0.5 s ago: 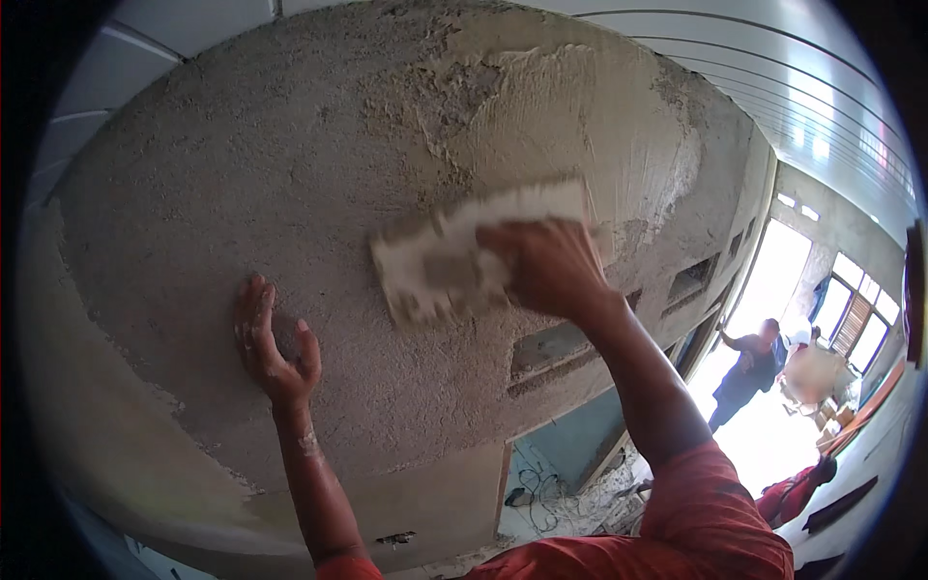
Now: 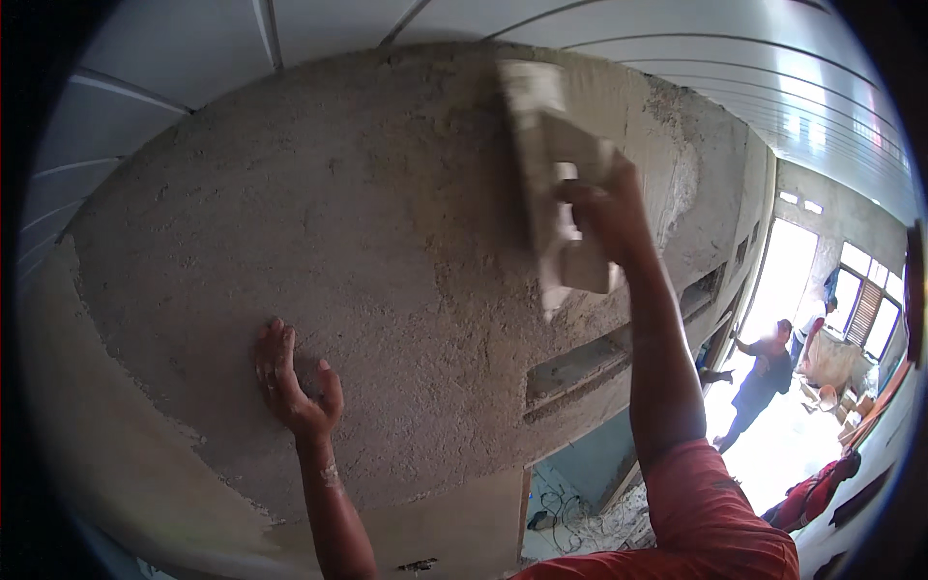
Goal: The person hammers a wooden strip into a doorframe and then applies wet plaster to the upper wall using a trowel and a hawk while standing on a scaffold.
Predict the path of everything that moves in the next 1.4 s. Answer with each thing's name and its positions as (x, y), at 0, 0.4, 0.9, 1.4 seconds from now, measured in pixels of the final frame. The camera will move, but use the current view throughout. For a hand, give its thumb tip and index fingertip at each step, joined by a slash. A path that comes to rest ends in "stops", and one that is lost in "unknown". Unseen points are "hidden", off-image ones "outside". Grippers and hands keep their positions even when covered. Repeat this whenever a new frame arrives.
white plastering trowel: (558, 188) (444, 288) (516, 123) (453, 186)
right hand: (562, 182)/(576, 162) (486, 303)/(484, 246) (550, 130)/(534, 95) (495, 186)/(448, 166)

